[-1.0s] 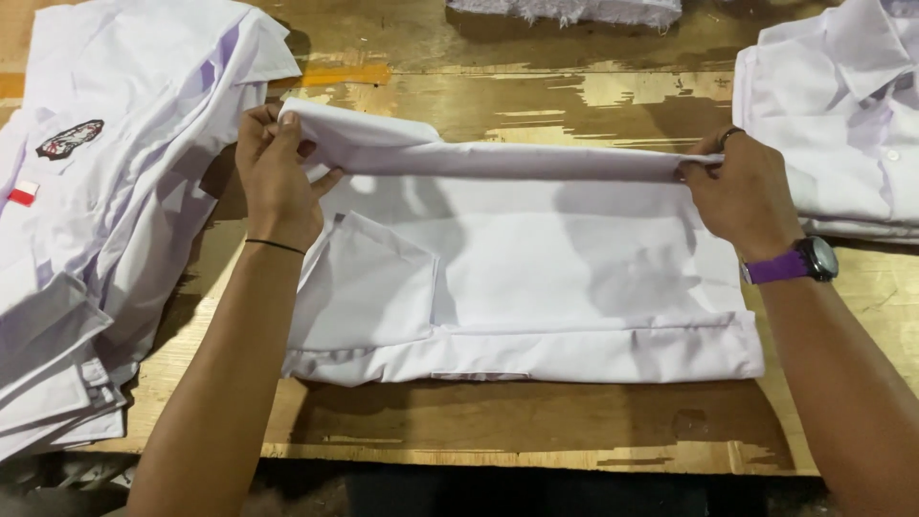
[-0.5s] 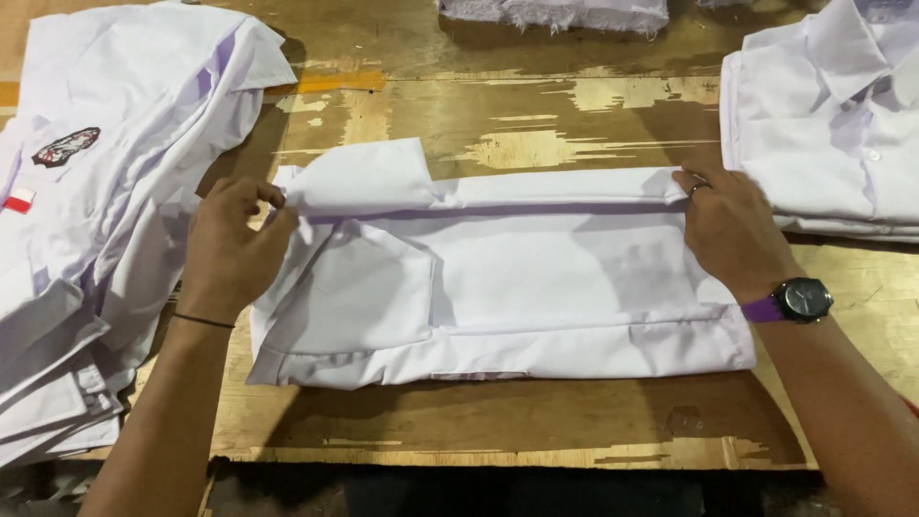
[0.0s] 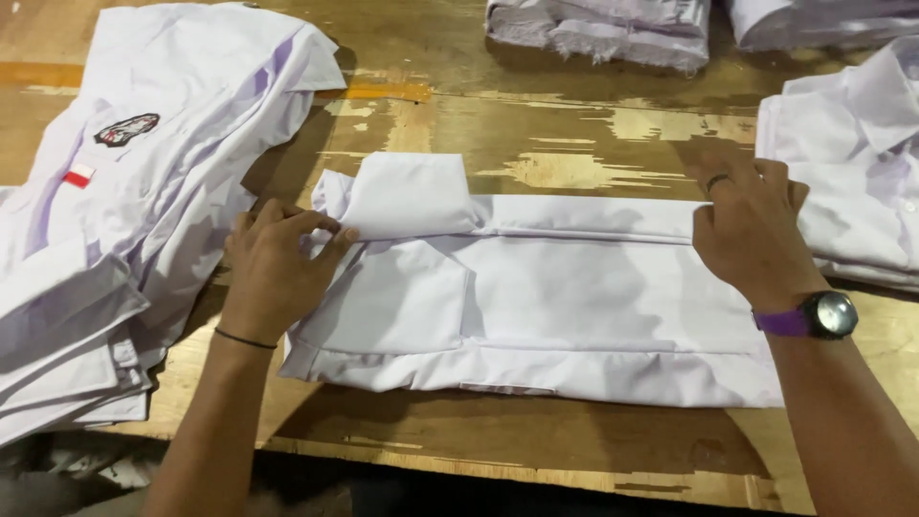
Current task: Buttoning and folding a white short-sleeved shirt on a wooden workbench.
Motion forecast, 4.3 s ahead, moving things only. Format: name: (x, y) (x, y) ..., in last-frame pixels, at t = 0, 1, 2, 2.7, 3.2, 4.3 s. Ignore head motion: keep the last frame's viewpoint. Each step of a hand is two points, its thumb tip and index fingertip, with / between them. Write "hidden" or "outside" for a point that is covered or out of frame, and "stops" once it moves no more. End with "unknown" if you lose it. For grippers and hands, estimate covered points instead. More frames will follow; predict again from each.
white short-sleeved shirt: (531, 290) (486, 293) (487, 297) (522, 290) (540, 300) (546, 299)
left hand: (352, 235)/(336, 230) (328, 206)/(357, 170) (352, 193)/(350, 177) (328, 198)/(306, 186) (320, 235)/(311, 218) (376, 149)/(339, 136)
right hand: (717, 214)/(690, 184) (482, 261)/(461, 218) (635, 239)/(612, 216) (674, 233)/(675, 211) (679, 251)/(689, 222) (727, 430)/(730, 431)

